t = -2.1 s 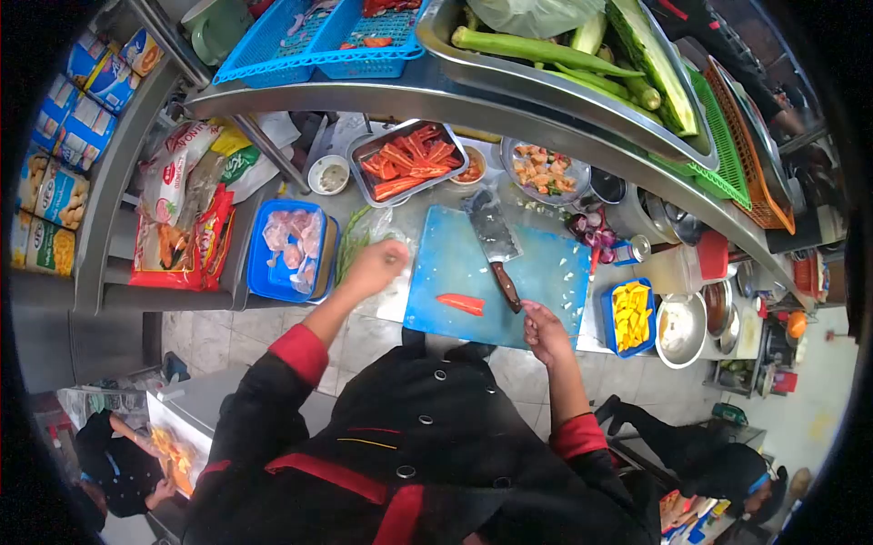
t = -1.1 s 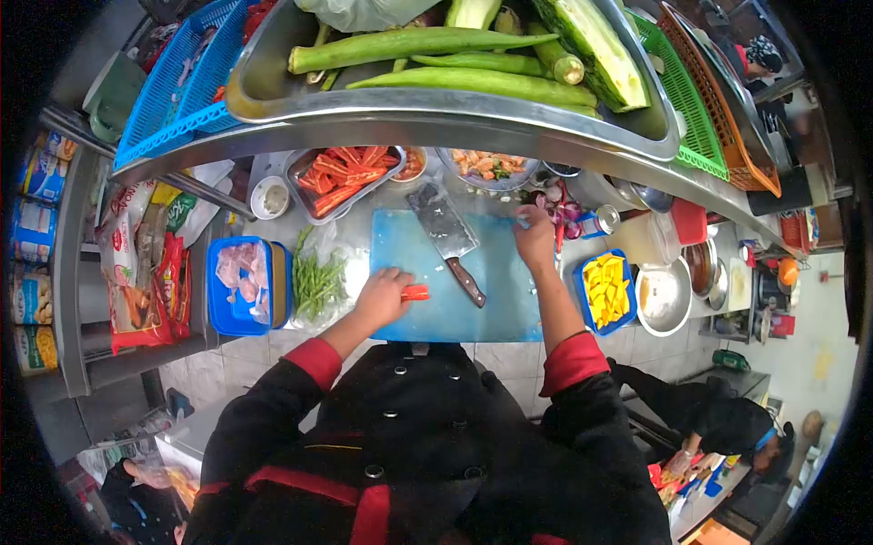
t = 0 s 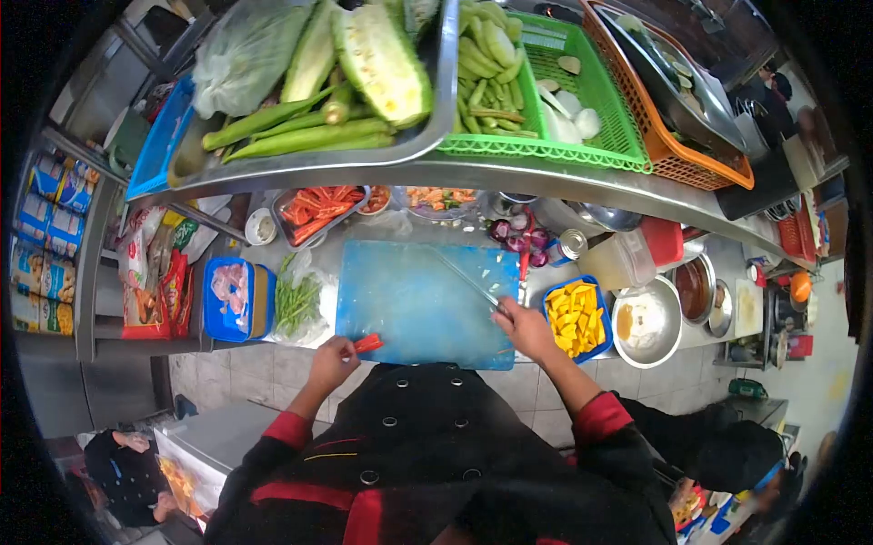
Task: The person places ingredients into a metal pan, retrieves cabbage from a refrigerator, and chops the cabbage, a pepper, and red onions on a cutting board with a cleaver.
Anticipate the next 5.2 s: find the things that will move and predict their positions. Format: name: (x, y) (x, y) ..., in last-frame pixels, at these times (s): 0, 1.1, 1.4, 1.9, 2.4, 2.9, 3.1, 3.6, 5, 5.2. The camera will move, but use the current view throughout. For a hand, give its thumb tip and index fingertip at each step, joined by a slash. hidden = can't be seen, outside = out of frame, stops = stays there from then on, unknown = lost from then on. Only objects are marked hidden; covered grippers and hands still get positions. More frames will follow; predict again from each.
cleaver with wooden handle: (473, 282) (487, 294) (488, 367) (448, 363) (432, 282) stops
red pepper piece: (366, 345) (347, 316) (320, 313) (308, 319) (356, 279) (362, 275) (362, 275) (364, 257) hidden hidden
left hand: (354, 351)/(351, 349) (333, 324)/(333, 318) (310, 322)/(309, 317) (300, 331)/(298, 326) (351, 287)/(345, 281) (361, 327)/(359, 316) (370, 327)/(369, 316) (350, 267)/(350, 260) (389, 306)/(375, 295) (394, 322)/(385, 309)
right hand: (495, 319)/(499, 305) (504, 309)/(503, 333) (508, 362)/(506, 383) (468, 360)/(474, 378) (470, 274)/(483, 266) (488, 237)/(508, 213) (489, 237)/(510, 215) (395, 318)/(388, 297) (434, 295)/(420, 263) (374, 283)/(364, 249)

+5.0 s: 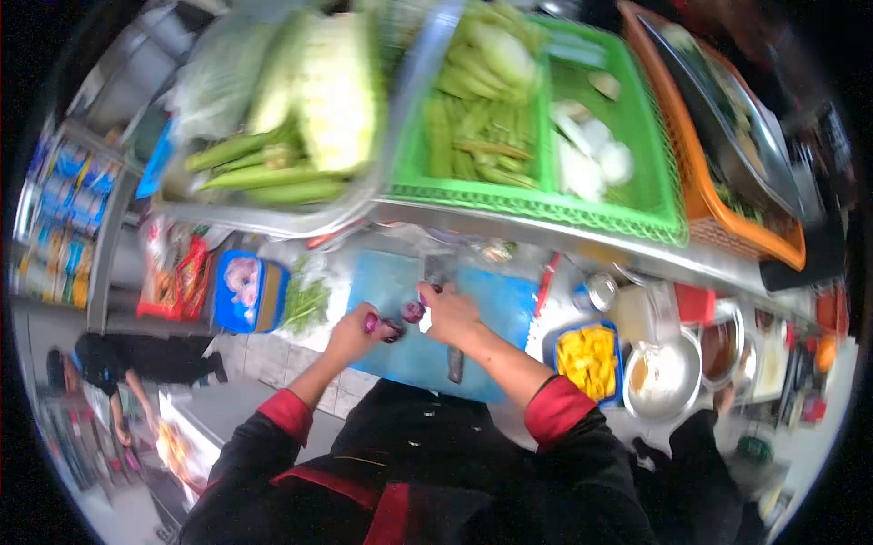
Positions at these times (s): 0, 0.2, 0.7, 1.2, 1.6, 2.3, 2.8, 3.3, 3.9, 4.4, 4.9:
cleaver with wooden handle: (439, 289) (439, 289) (439, 289) (467, 317) (485, 340) (481, 362) (475, 361) (495, 354) (472, 357) (462, 359) (459, 343)
peeled red onion: hidden hidden hidden (416, 352) (432, 342) (453, 347) (453, 343) (463, 341) stops
peeled red onion: hidden hidden (423, 313) (423, 313) (423, 313) (423, 313) (423, 313) (423, 313) (422, 308) (440, 340) (441, 335)
peeled red onion: (412, 312) (402, 306) (381, 291) stops
dark red onion: (391, 331) (381, 325) (357, 310) (354, 302) stops
left hand: (390, 326)/(378, 313) (393, 342)/(386, 328) (354, 314)/(347, 305) (404, 362)/(404, 342) (421, 352)/(422, 336) (448, 351)/(449, 344) (442, 351)/(444, 343) (458, 351)/(456, 335) (414, 323)/(408, 309) (422, 354)/(424, 343) (423, 345)/(422, 332)
right hand: (438, 322)/(428, 287) (380, 300)/(375, 262) (402, 308)/(408, 278) (465, 368)/(473, 357) (488, 388)/(496, 374) (496, 396)/(503, 386) (491, 392)/(498, 383) (506, 389)/(514, 379) (483, 393)/(491, 383) (476, 391)/(483, 378) (474, 374)/(480, 360)

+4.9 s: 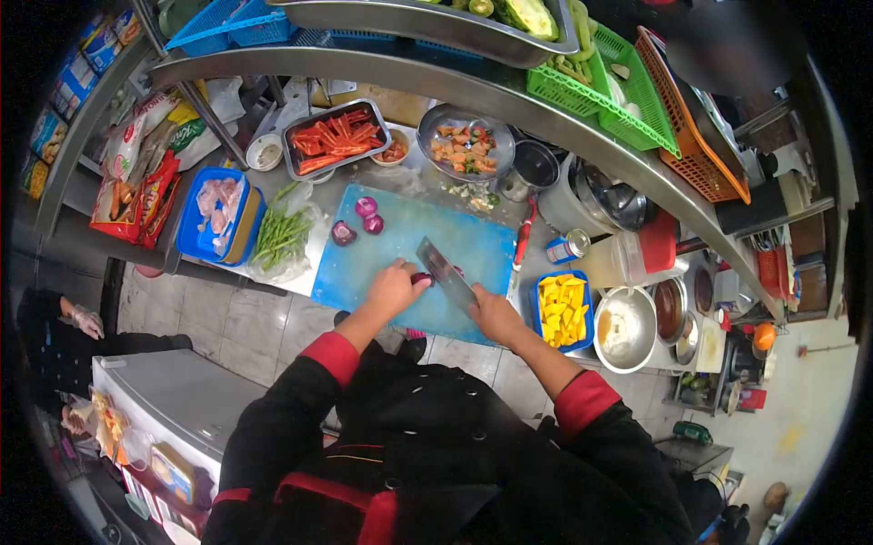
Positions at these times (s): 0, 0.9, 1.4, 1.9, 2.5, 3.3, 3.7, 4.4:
cleaver with wooden handle: (450, 279) (471, 270) (446, 295) (437, 273) (449, 289) (439, 291) (429, 297) (479, 307)
left hand: (415, 279)/(415, 266) (420, 286)/(428, 275) (422, 296)/(417, 277) (418, 278)/(416, 263) (432, 268)/(425, 258) (406, 276)/(417, 263) (407, 284)/(410, 268) (466, 288)/(469, 256)
right hand: (472, 305)/(475, 293) (489, 301)/(493, 283) (470, 326)/(475, 313) (458, 312)/(461, 297) (451, 318)/(459, 308) (441, 326)/(455, 318) (438, 334)/(449, 326) (466, 326)/(470, 325)

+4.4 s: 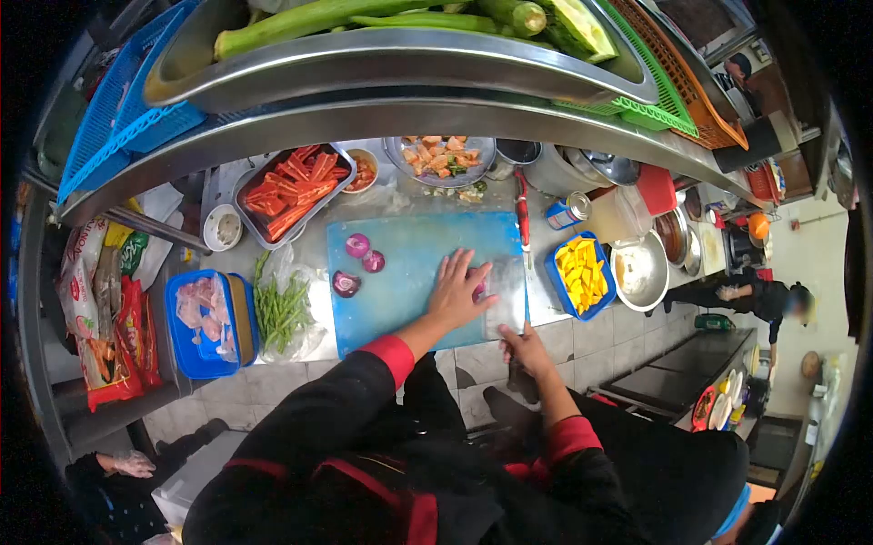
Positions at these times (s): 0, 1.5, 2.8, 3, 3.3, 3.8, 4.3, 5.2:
cleaver with wooden handle: (506, 302) (480, 303) (475, 300) (474, 301) (462, 297) (476, 291) (470, 303) (448, 308)
peeled red onion: (374, 262) (374, 262) (441, 280) (443, 280) (442, 282) (442, 292) (442, 296) (436, 304)
left hand: (493, 295)/(485, 262) (38, 256)/(46, 235) (444, 286)/(444, 269) (445, 288)/(444, 271) (446, 287)/(444, 271) (444, 296)/(439, 283) (439, 299)/(447, 287) (436, 308)/(433, 299)
right hand: (501, 326)/(503, 322) (587, 423)/(561, 367) (496, 336)/(505, 326) (492, 340)/(501, 329) (474, 331)/(481, 319) (496, 324)/(501, 313) (487, 336)/(497, 326) (479, 337)/(480, 326)

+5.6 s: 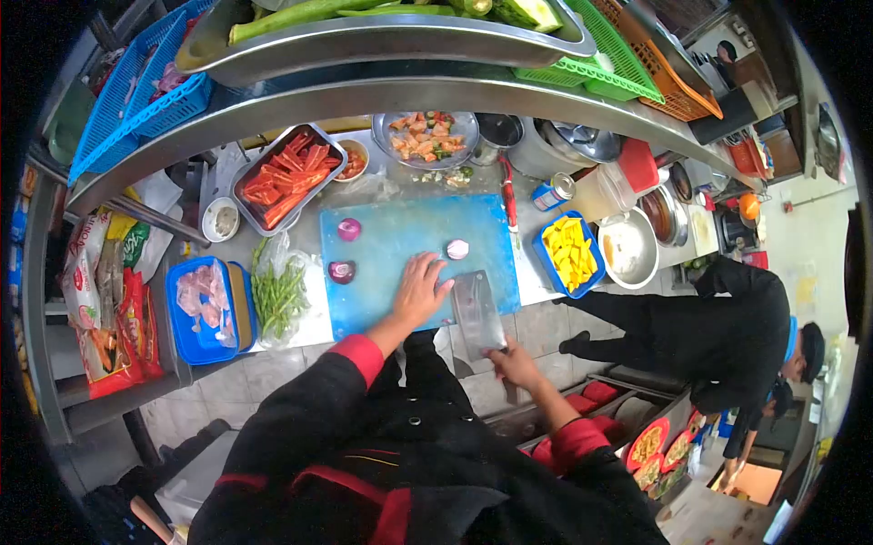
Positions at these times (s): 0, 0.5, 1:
cleaver with wooden handle: (480, 322) (354, 278) (229, 22)
left hand: (447, 278)/(442, 260) (316, 239)/(319, 214) (148, 18)/(159, 11)
right hand: (484, 346)/(486, 334) (373, 338)/(372, 303) (309, 212)/(313, 102)

